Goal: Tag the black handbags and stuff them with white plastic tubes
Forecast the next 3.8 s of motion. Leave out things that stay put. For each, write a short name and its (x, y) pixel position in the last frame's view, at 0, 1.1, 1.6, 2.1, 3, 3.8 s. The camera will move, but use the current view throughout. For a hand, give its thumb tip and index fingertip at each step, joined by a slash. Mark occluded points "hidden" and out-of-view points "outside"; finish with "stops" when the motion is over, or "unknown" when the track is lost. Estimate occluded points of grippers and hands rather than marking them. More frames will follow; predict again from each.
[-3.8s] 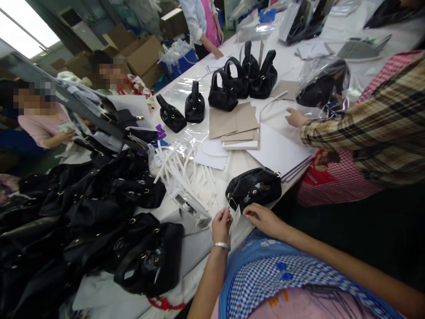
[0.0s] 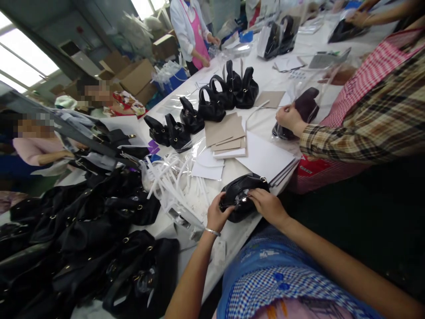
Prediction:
left hand: (232, 207)/(224, 193) (241, 204)/(237, 201) (240, 201)/(238, 199) (232, 196)/(236, 186) (241, 194)/(242, 184) (242, 206)/(241, 185)
right hand: (252, 197)/(247, 195) (247, 206)/(243, 201) (251, 207)/(248, 195) (247, 210)/(246, 204) (247, 204)/(241, 198) (256, 212)/(250, 206)

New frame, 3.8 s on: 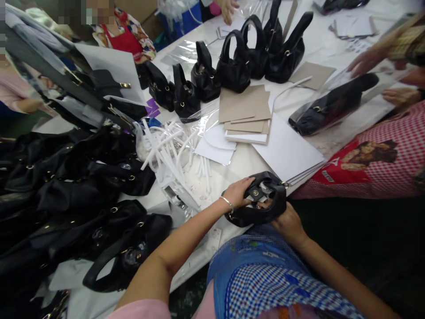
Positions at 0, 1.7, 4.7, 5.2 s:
black handbag: (258, 199) (249, 194) hidden (244, 188)
left hand: (251, 202)/(256, 178) (241, 187)/(242, 182) unknown
right hand: (267, 212)/(261, 204) (259, 198)/(255, 192) unknown

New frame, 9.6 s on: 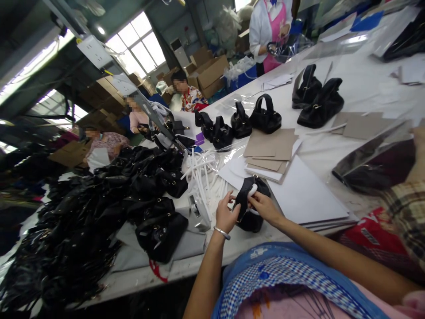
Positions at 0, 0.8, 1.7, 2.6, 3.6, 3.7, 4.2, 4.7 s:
white plastic tube: (252, 191) (252, 188) (257, 190) (250, 192) (242, 189) (242, 190) (243, 191) hidden
left hand: (239, 207)/(234, 193) (250, 208)/(246, 199) (251, 201)/(247, 197) (247, 200)/(243, 199) (244, 196)/(240, 189) (244, 197)/(241, 190) (247, 195)/(244, 190) (241, 194)/(237, 192)

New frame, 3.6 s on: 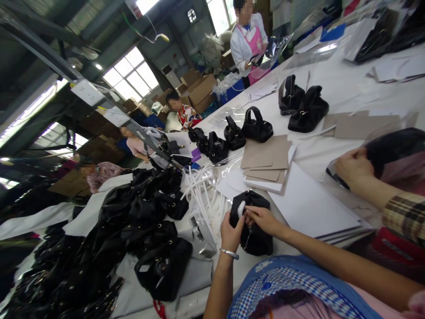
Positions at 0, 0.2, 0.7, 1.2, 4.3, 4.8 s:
black handbag: (252, 222) (252, 223) (252, 221) (250, 222) (304, 122) (304, 122)
right hand: (246, 212)/(242, 215) (252, 218)/(244, 206) (242, 213)/(244, 209) (239, 211)/(240, 207) (226, 125)/(230, 124) (232, 126)/(233, 123)

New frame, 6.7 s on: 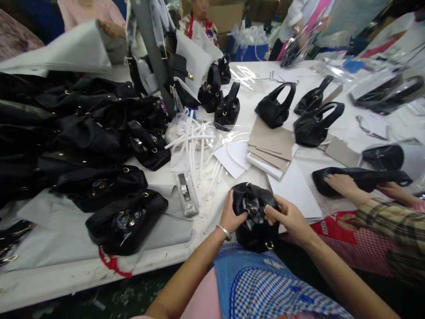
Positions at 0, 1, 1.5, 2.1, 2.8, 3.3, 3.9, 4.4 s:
black handbag: (254, 215) (255, 199) stops
small white paper tag: hidden (216, 239) (214, 239) (219, 234) hidden hidden (208, 207) (213, 226)
right hand: (266, 208)/(265, 208) (231, 246)/(226, 242) (214, 235)/(218, 238) (223, 232)/(226, 233) (226, 227)/(220, 224) (208, 219)/(205, 207) (217, 217)/(210, 215) (226, 226)/(217, 226)

